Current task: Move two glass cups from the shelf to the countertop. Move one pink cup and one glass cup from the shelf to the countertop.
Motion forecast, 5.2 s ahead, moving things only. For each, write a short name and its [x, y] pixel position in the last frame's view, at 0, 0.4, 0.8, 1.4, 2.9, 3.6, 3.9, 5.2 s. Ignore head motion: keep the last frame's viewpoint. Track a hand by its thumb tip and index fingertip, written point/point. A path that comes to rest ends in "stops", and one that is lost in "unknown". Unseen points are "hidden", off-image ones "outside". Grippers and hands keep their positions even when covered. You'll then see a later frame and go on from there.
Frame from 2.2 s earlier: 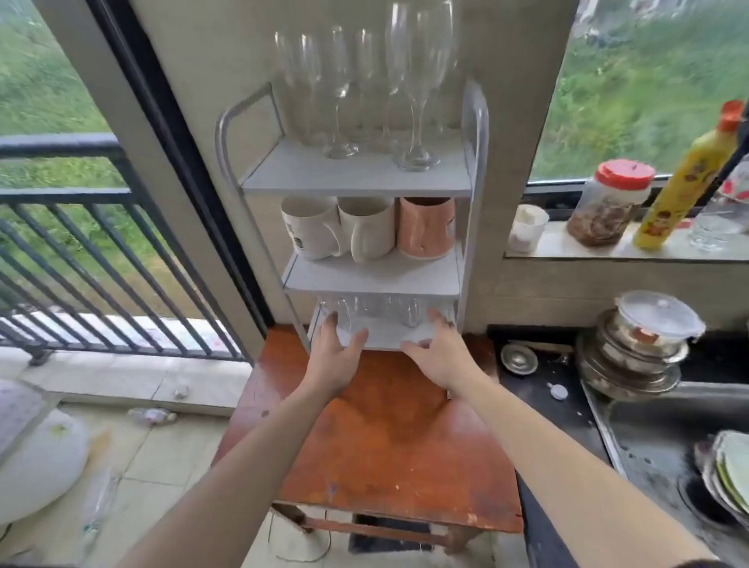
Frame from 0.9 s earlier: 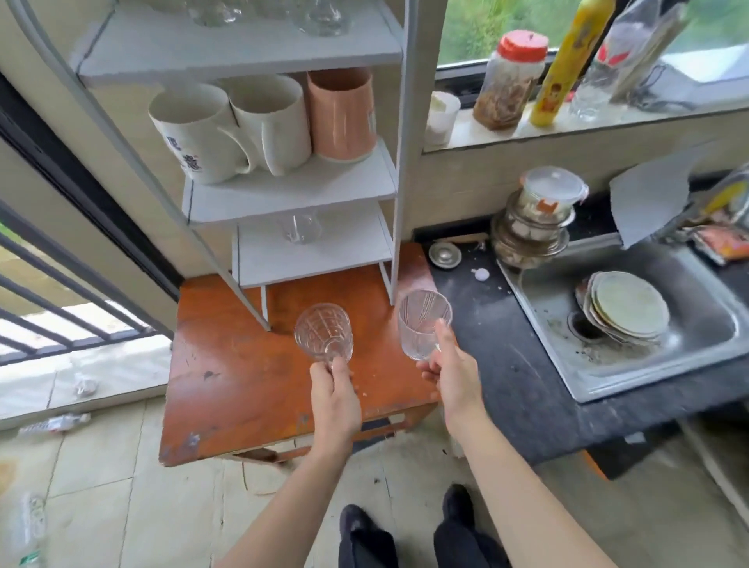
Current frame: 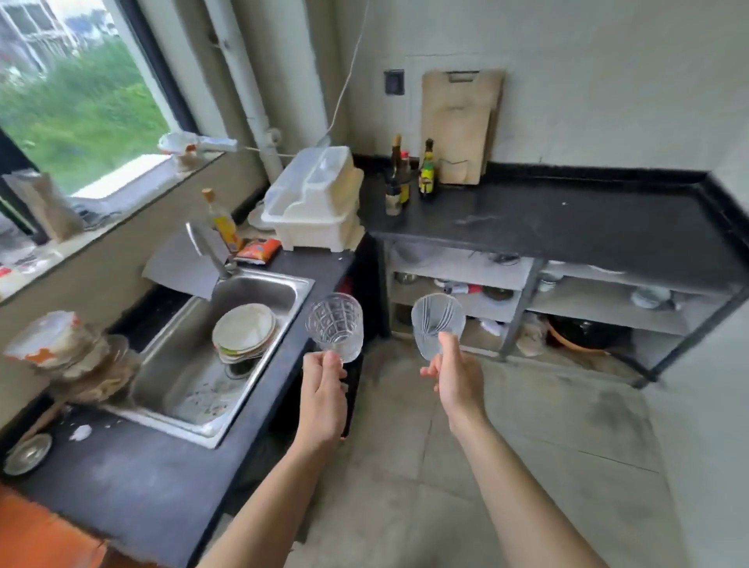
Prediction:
grid-patterned glass mug: [336, 326] [524, 262] [635, 189] [716, 139] [679, 162] [689, 152] [689, 152] hidden
ribbed glass mug: [438, 324] [609, 293] [713, 225] outside [708, 165] [709, 164] [709, 164] hidden
left hand: [330, 353]/[340, 370] [508, 283]/[510, 303] [621, 208]/[621, 223] [694, 158]/[696, 166] [669, 172]/[663, 179] [659, 154]/[647, 157] [621, 149]/[605, 144] [370, 367]/[295, 394]
right hand: [443, 334]/[439, 374] [608, 302]/[599, 328] [718, 234]/[698, 257] outside/[744, 191] [709, 173]/[695, 182] [711, 160]/[721, 169] [660, 150]/[669, 146] [364, 321]/[312, 270]

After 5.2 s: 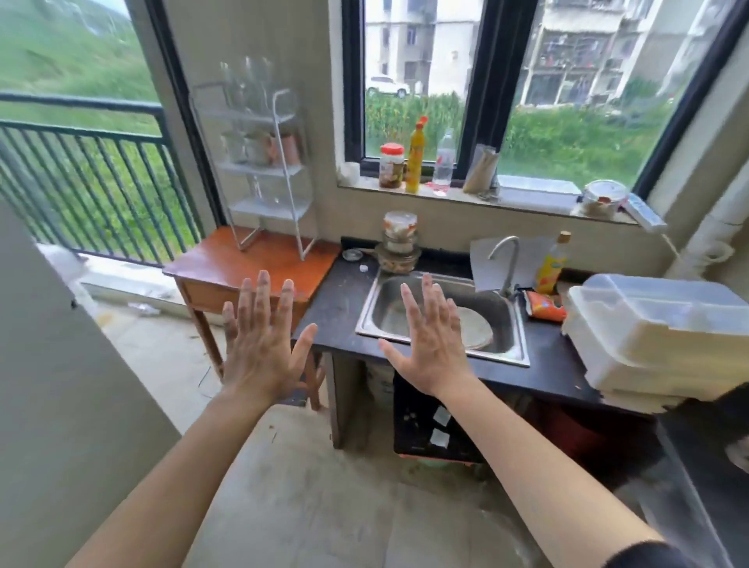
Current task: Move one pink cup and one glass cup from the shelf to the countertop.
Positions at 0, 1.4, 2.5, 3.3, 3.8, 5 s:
smooth clear glass mug: hidden [251, 182] [251, 182] [220, 182] [228, 204] [570, 434]
pink ceramic mug: [282, 149] [282, 149] [276, 149] [255, 153] [261, 193] outside
left hand: [309, 327]/[284, 283] [219, 193]/[216, 182] [258, 189]/[260, 197] [218, 183]/[230, 198] [228, 205]/[233, 219] [584, 423]/[549, 448]
right hand: [382, 343]/[407, 285] [248, 184]/[264, 163] [266, 148]/[268, 154] [254, 152]/[252, 162] [260, 201]/[254, 213] outside

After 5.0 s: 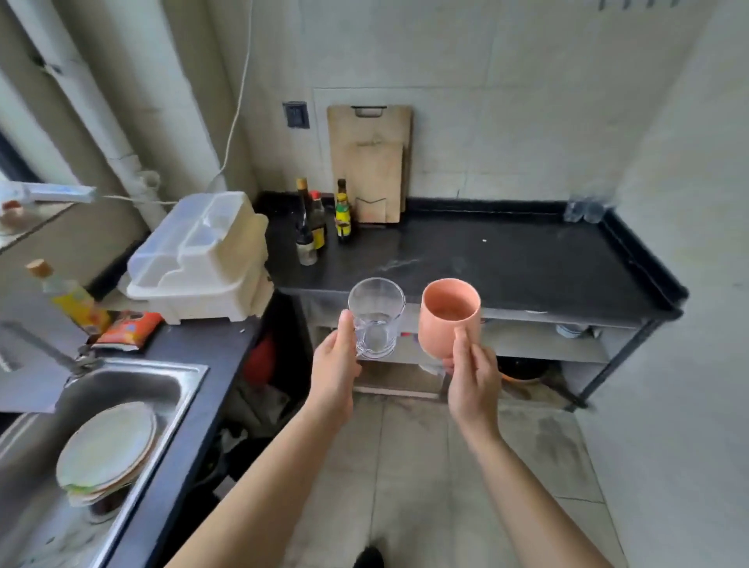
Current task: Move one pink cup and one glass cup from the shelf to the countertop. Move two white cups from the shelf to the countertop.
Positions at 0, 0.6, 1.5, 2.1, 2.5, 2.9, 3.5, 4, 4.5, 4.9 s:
smooth clear glass mug: [376, 316] [558, 232] [559, 180] [542, 189] [544, 187] [548, 185] [575, 150] hidden hidden hidden
pink ceramic mug: [448, 317] [621, 254] [597, 188] [561, 194] [562, 197] [563, 198] [593, 153] hidden hidden hidden
left hand: [350, 309]/[368, 343] [550, 225]/[524, 250] [546, 191]/[546, 201] [532, 202]/[535, 210] [536, 198]/[542, 210] [542, 193]/[543, 209] [507, 143]/[488, 133] [407, 191]/[374, 167] [145, 550]/outside unknown
right hand: [460, 336]/[440, 357] [628, 270]/[602, 284] [603, 193]/[594, 206] [564, 203]/[554, 213] [565, 207]/[556, 215] [566, 208]/[564, 215] [534, 141]/[530, 128] [427, 169]/[413, 142] [181, 419]/[105, 383] outside

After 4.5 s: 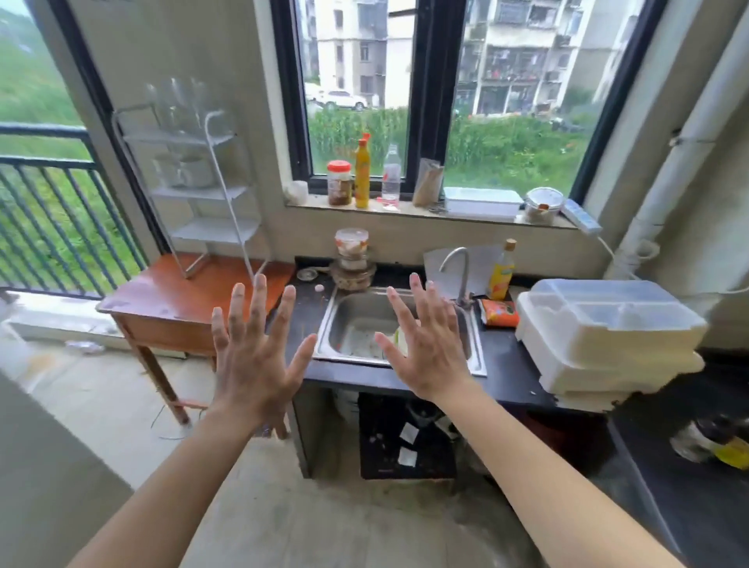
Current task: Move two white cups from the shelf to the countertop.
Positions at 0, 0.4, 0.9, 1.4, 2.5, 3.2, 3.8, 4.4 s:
white mug with purple print: [170, 170] [170, 170] [170, 170] [170, 170] [163, 166] [147, 176] [192, 198] [366, 279]
white ceramic mug: [197, 171] [197, 171] [197, 171] [197, 171] [195, 172] [182, 175] [213, 199] [387, 317]
left hand: [311, 339]/[288, 289] [210, 271]/[186, 240] [143, 204]/[120, 182] [140, 187]/[129, 168] [171, 175]/[178, 171] [140, 186]/[143, 194] [180, 210]/[184, 221] [350, 293]/[340, 306]
right hand: [380, 335]/[393, 292] [265, 265]/[274, 232] [188, 209]/[195, 184] [167, 191]/[177, 171] [198, 176]/[195, 183] [186, 185]/[179, 193] [215, 219]/[207, 228] [394, 361]/[376, 372]

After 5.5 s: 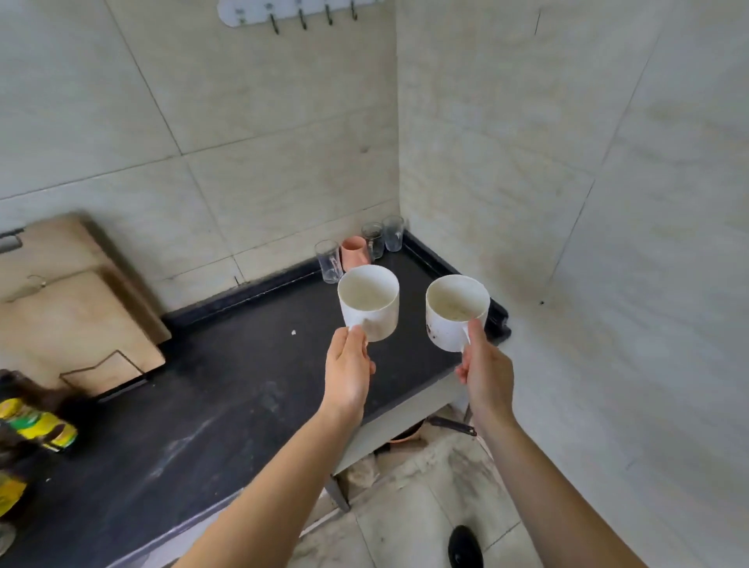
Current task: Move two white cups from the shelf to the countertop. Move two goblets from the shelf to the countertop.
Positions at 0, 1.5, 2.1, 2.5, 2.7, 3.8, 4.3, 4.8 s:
white mug with purple print: [369, 302] [381, 265] stops
white ceramic mug: [456, 312] [410, 248] [409, 248] [409, 256] stops
left hand: [357, 333]/[360, 350] [384, 273]/[391, 275] [391, 272]/[397, 276] [355, 227]/[348, 230] [303, 190]/[286, 182] unknown
right hand: [472, 318]/[459, 362] [418, 252]/[417, 267] [414, 253]/[409, 266] [406, 224]/[409, 225] [358, 175]/[358, 163] unknown

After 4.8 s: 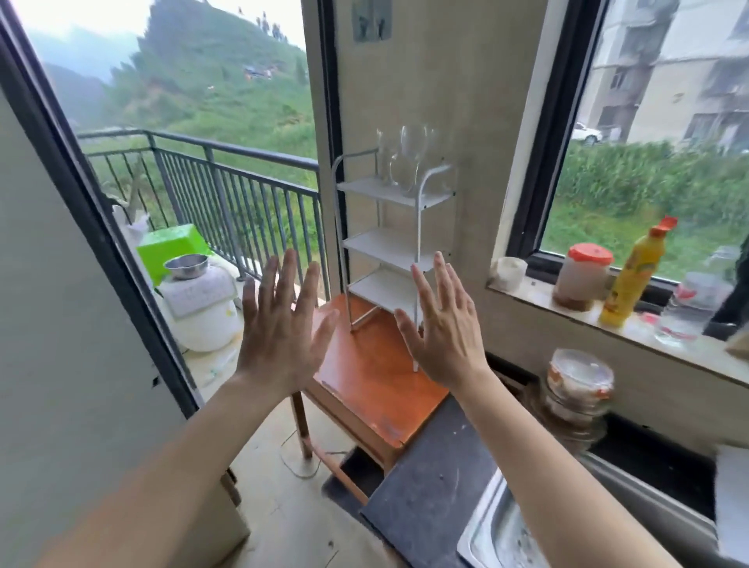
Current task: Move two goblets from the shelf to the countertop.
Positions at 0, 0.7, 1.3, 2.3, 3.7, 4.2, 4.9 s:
slim clear goblet: hidden [388, 155] [388, 155] [324, 184] hidden hidden hidden
large clear goblet: hidden [415, 160] [415, 160] [385, 196] hidden hidden hidden
left hand: [332, 310]/[310, 265] [338, 182]/[330, 156] [395, 149]/[390, 133] [325, 181]/[318, 164] unknown
right hand: [399, 309]/[418, 266] [376, 177]/[397, 144] [398, 147]/[421, 129] [359, 187]/[394, 164] unknown

